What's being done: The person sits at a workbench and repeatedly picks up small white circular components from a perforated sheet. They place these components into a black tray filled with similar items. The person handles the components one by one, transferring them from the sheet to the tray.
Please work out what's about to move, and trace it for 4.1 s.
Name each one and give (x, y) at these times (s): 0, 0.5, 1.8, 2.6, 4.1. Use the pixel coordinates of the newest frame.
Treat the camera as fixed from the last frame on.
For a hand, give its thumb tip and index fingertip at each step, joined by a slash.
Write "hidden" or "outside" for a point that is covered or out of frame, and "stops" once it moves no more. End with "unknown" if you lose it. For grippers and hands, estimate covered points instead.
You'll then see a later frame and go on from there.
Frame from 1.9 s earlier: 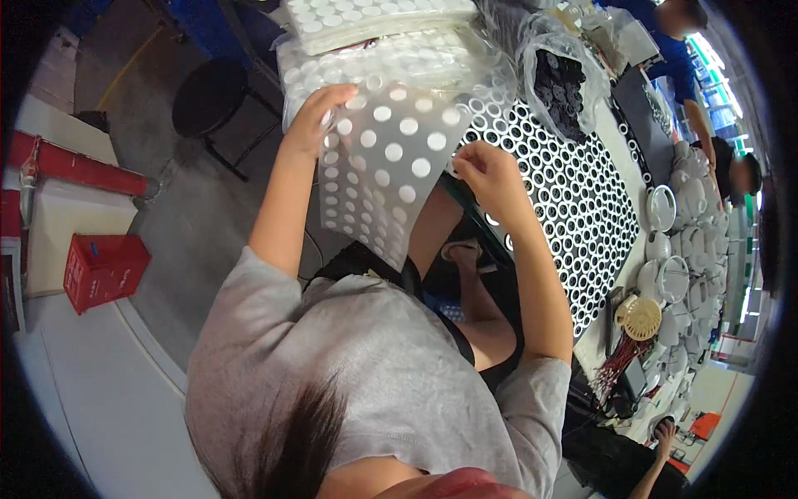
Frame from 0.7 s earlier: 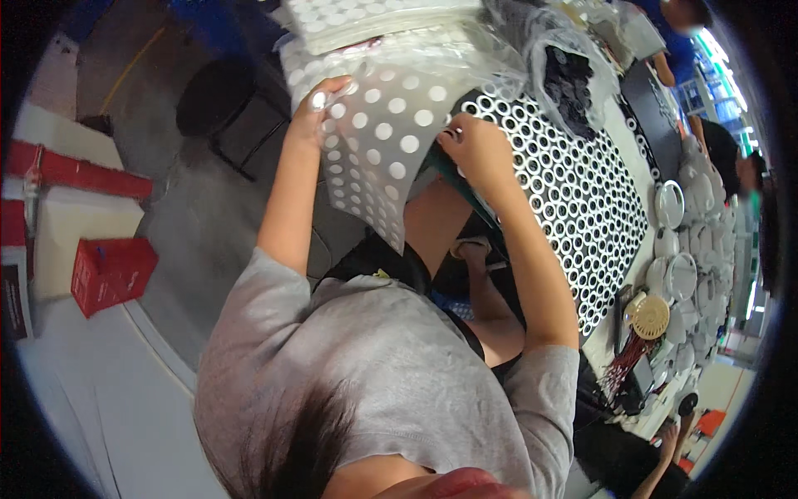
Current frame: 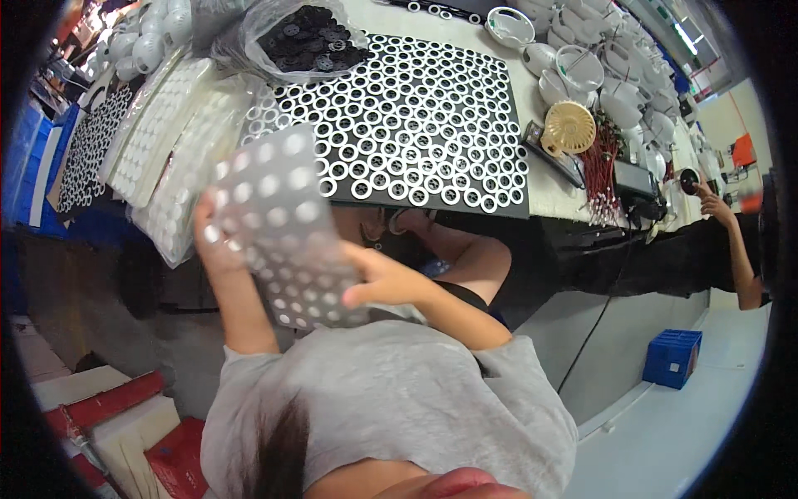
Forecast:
translucent sheet with white dots: (284, 225) (431, 265) (473, 335) hidden hidden
left hand: (207, 198)/(225, 180) (396, 276)/(432, 253) (357, 279)/(360, 277) (282, 230)/(289, 227) (282, 73)/(283, 70)
right hand: (333, 292)/(313, 254) (446, 247)/(439, 231) (488, 352)/(486, 348) (520, 295)/(518, 295) (375, 43)/(387, 44)

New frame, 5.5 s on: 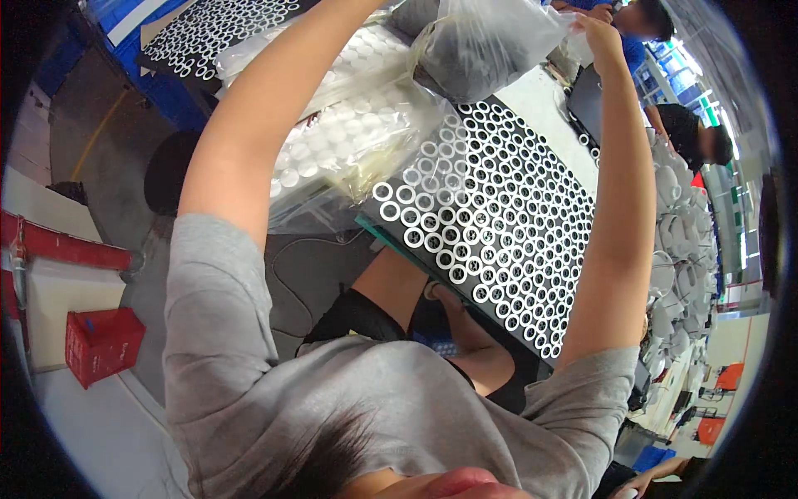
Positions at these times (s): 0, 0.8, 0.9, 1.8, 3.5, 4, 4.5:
clear plastic bag of black discs: (480, 47) (469, 37) (475, 36) (376, 36) (416, 64) (421, 43) (582, 60)
right hand: (577, 21)/(571, 20) outside outside unknown

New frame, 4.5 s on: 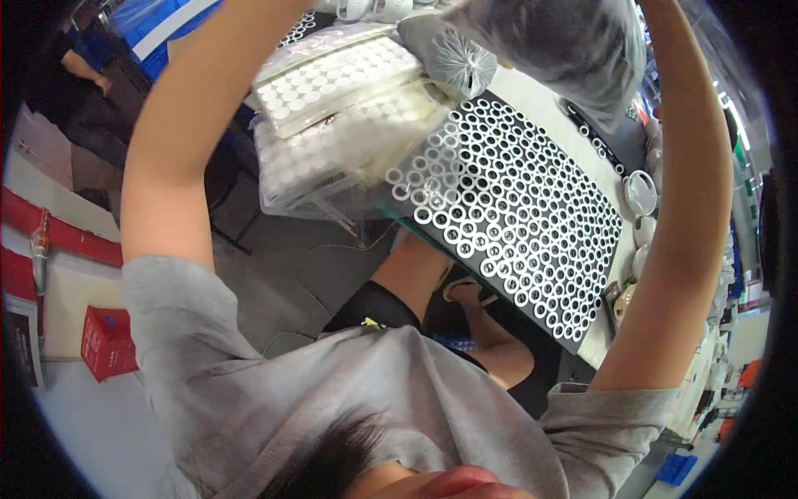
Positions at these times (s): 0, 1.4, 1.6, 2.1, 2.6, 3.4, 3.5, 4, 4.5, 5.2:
clear plastic bag of black discs: (561, 50) (533, 82) (535, 82) (533, 84) (531, 86) (535, 79) (530, 77) (532, 83) stops
tied grey plastic bag: (451, 56) (452, 40) (449, 44) (442, 53) (446, 51) (458, 44) (457, 42) (457, 41) stops
left hand: outside outside outside outside (478, 7)/outside (471, 30)/(458, 4) (472, 28)/outside (466, 28)/outside (470, 21)/outside (480, 3)/outside
right hand: outside (578, 35)/(569, 37) (578, 24)/(569, 27) (565, 32)/(560, 40) (544, 41)/(543, 47) (554, 71)/(554, 76) (558, 74)/(556, 79) (578, 101)/(572, 99) (555, 240)/(548, 228) (535, 336)/(532, 324)

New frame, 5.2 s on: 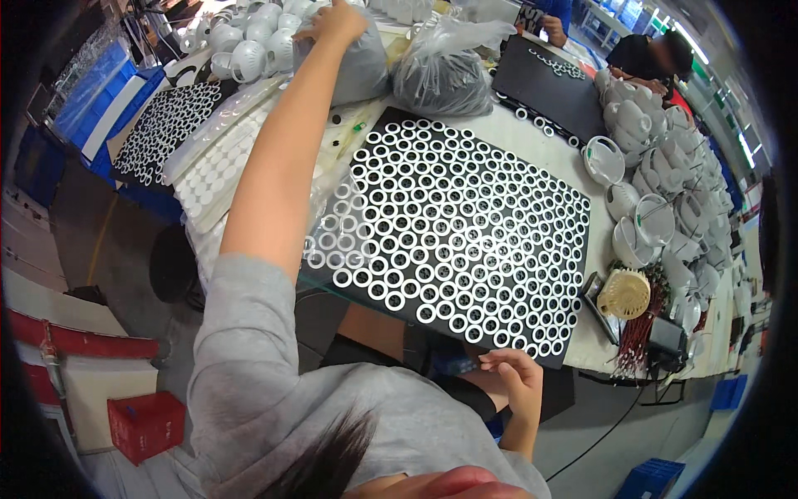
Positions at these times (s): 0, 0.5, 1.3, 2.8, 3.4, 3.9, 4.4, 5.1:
tied grey plastic bag: (352, 60) (336, 64) (338, 70) hidden (352, 105) stops
left hand: (357, 18)/(329, 2) (319, 9)/(312, 10) (351, 5)/(353, 4) (279, 274)/(272, 246) (299, 232)/(300, 216) (305, 236)/(304, 225) (288, 228)/(291, 219) (275, 216)/(287, 214)
right hand: (501, 365)/(495, 354) (492, 390)/(488, 380) (462, 407)/(462, 403) unknown

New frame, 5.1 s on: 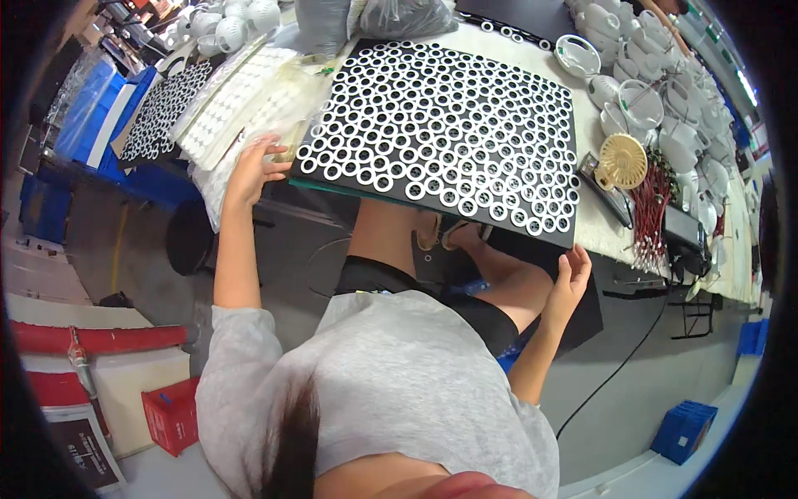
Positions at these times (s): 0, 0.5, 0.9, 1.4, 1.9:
left hand: (266, 137)/(279, 138) (269, 131)/(277, 135) (277, 119)/(287, 132) (297, 116)/(303, 122) (292, 115)/(302, 124)
right hand: (564, 258)/(576, 245) (564, 258)/(575, 244) (590, 236)/(578, 234) (592, 200)/(576, 215) (582, 204)/(566, 218)

